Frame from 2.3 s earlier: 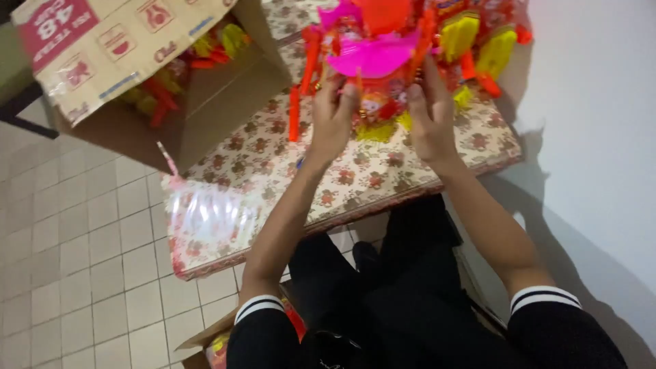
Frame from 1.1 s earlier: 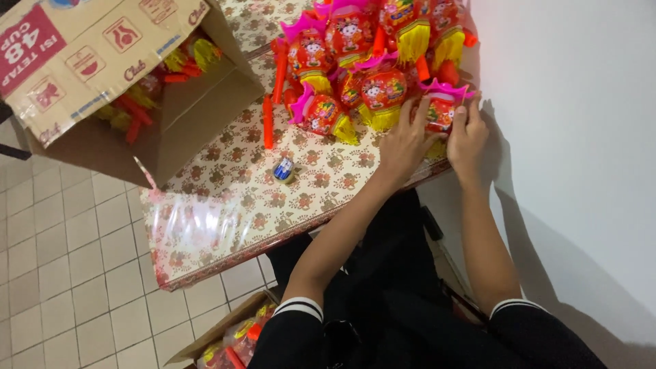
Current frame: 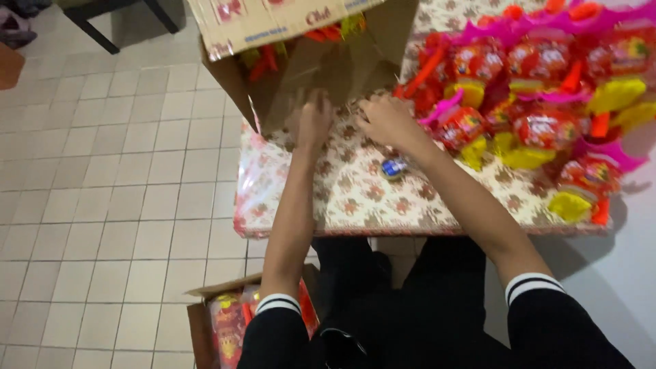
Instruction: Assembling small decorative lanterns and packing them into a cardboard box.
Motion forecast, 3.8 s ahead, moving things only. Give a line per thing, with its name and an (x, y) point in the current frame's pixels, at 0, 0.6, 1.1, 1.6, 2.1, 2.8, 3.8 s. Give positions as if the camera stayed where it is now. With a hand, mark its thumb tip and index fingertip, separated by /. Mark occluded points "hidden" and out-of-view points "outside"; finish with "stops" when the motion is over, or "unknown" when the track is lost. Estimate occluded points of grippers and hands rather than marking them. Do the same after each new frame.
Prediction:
Club cardboard box: (302, 46) (324, 58) (322, 65) (321, 62) (317, 56) (312, 50) (312, 64)
red lantern with pink top and yellow tassel: hidden hidden hidden hidden (304, 111) (304, 111) (366, 82)
left hand: (325, 91)/(325, 90) (253, 99)/(222, 90) (245, 118)/(252, 118) (248, 120)/(256, 129) (244, 112)/(251, 109) (243, 115)/(223, 107) (352, 123)/(324, 109)
right hand: (355, 120)/(366, 117) (409, 40)/(452, 19) (404, 47)/(399, 43) (410, 54)/(402, 57) (400, 37)/(391, 45) (291, 138)/(298, 85) (395, 110)/(407, 65)

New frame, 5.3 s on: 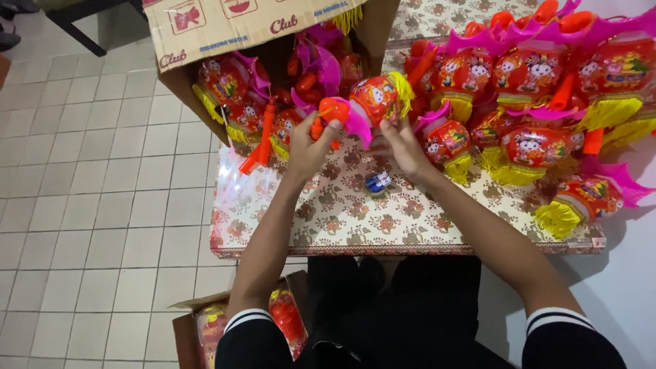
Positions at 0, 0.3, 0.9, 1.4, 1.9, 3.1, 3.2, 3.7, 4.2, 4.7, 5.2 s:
red lantern with pink top and yellow tassel: (373, 100) (368, 106) (364, 114) (365, 106) stops
orange-red plastic lantern handle: (323, 131) (316, 162) (333, 162) (354, 134) (355, 138) (360, 143) (361, 138) (364, 145) (364, 137) (339, 132) (355, 141)
left hand: (343, 123)/(337, 135) (332, 121)/(338, 147) (323, 121)/(340, 135) (353, 131)/(357, 117) (336, 117)/(352, 122) (349, 123)/(359, 123) (347, 122)/(365, 117) (347, 123)/(353, 131) (363, 136)/(357, 114) (349, 137)/(345, 125) (369, 148)/(364, 136)
right hand: (378, 127)/(383, 109) (366, 143)/(372, 125) (374, 132)/(394, 109) (376, 143)/(366, 145) (363, 155)/(364, 137) (369, 160)/(371, 142) (367, 154)/(365, 137) (365, 153)/(369, 139) (371, 145)/(376, 135) (382, 144)/(384, 129) (359, 158)/(362, 129)

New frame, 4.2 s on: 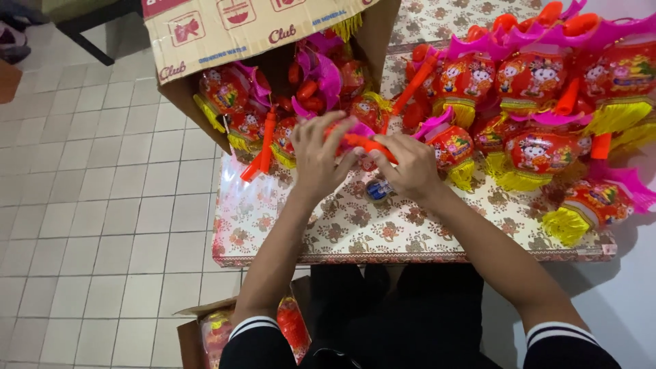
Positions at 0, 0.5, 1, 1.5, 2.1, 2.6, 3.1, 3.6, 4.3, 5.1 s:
orange-red plastic lantern handle: (364, 145) (339, 139) (355, 148) (341, 148) (354, 154) (360, 159) (361, 159) (358, 161) (355, 151) (364, 156)
blue and white battery: (377, 188) (377, 188) (377, 188) (376, 187) (388, 147) (385, 159) (383, 155) (370, 157) (368, 146) hidden
blue and white battery: (379, 193) (379, 193) (379, 193) (378, 193) (386, 155) (392, 166) hidden hidden hidden hidden
left hand: (362, 144)/(356, 121) (349, 144)/(345, 132) (369, 155)/(363, 143) (363, 151)/(352, 135) (370, 161)/(362, 146) (373, 163)/(369, 148) (375, 166)/(371, 147) (375, 167)/(371, 146) (362, 154)/(352, 135) (366, 161)/(370, 148)
right hand: (371, 153)/(376, 142) (382, 150)/(384, 136) (359, 166)/(361, 136) (385, 199)/(384, 184) (392, 156)/(395, 138) (380, 162)/(375, 152) (385, 161)/(396, 154) (367, 166)/(369, 147) (370, 157)/(369, 141) (372, 163)/(375, 152)

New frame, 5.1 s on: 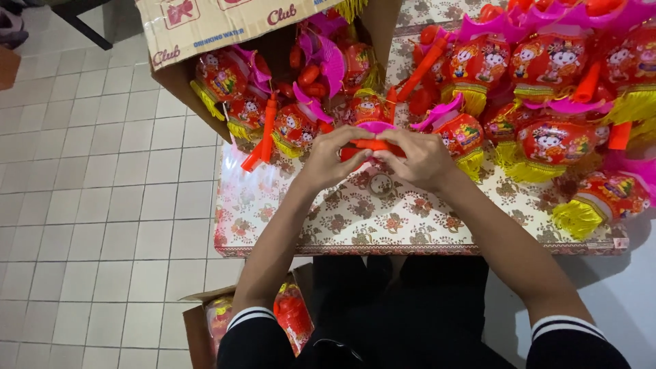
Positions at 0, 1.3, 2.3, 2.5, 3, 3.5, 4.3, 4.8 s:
red lantern with pink top and yellow tassel: (369, 110) (369, 110) (369, 110) (369, 110) (369, 110) (368, 115) (392, 182) (349, 122)
orange-red plastic lantern handle: (369, 145) (368, 138) (366, 146) (366, 142) (363, 144) (366, 136) (450, 92) (414, 93)
left hand: (371, 150)/(375, 137) (364, 144)/(362, 129) (368, 149)/(369, 136) (363, 145)/(360, 132) (363, 147)/(363, 137) (326, 140)/(348, 115) (377, 187)/(390, 150) (314, 119)/(325, 98)
right hand: (377, 152)/(381, 141) (383, 139)/(385, 130) (389, 141)/(388, 161) (373, 153)/(377, 135) (372, 154)/(372, 140) (389, 149)/(380, 154) (446, 112)/(435, 84) (417, 117)/(410, 90)

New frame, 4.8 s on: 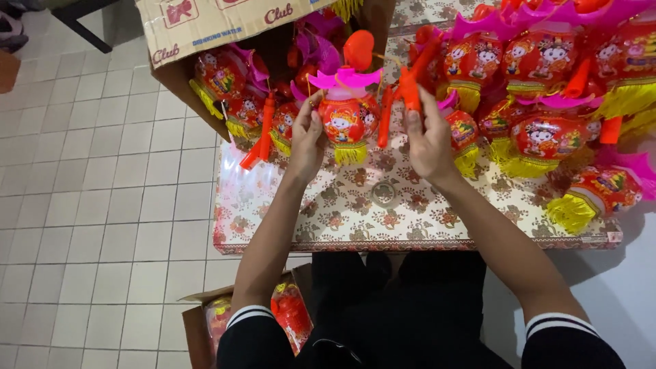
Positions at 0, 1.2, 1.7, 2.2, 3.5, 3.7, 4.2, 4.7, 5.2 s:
red lantern with pink top and yellow tassel: (346, 119) (341, 125) (313, 176) (302, 182) stops
orange-red plastic lantern handle: (410, 90) (405, 102) (386, 132) (381, 141) (372, 145) (370, 144) (375, 140) (371, 138) (374, 147)
left hand: (312, 117)/(323, 98) (320, 116)/(326, 94) (315, 177)/(310, 145) (373, 159)/(376, 125) (374, 155)/(371, 140) (374, 154)/(371, 141) (371, 147)/(368, 131) (372, 144)/(363, 137) (374, 142)/(364, 142)
right hand: (413, 114)/(406, 87) (409, 116)/(397, 110) (397, 134)/(408, 149) (395, 138)/(395, 149) (378, 154)/(380, 139) (378, 152)/(377, 138) (380, 149)/(376, 132) (377, 144)/(379, 132) (369, 158)/(382, 147)

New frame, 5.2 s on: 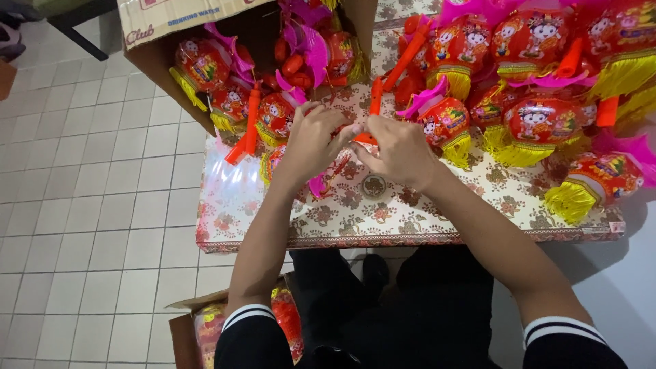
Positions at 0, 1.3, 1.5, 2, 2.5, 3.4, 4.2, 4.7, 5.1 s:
orange-red plastic lantern handle: (359, 135) (356, 128) (360, 130) (326, 92) (341, 103) (345, 107) (302, 84) (326, 95) (345, 115)
blue and white battery: hidden (371, 123) (373, 131) (369, 184) stops
blue and white battery: hidden hidden hidden hidden hidden (373, 112) (381, 184) stops
left hand: (358, 128)/(349, 130) (363, 142)/(346, 119) (360, 140)/(354, 124) (332, 107)/(324, 117) (344, 115)/(342, 98) (333, 110)/(335, 93) (311, 96)/(306, 81) (332, 106)/(330, 95) (355, 130)/(347, 121)
right hand: (354, 146)/(367, 135) (364, 130)/(371, 116) (364, 136)/(374, 124) (364, 182)/(363, 179) (369, 176)/(367, 167) (386, 101)/(378, 103) (381, 185)/(377, 175) (363, 168)/(369, 148) (346, 146)/(355, 110)

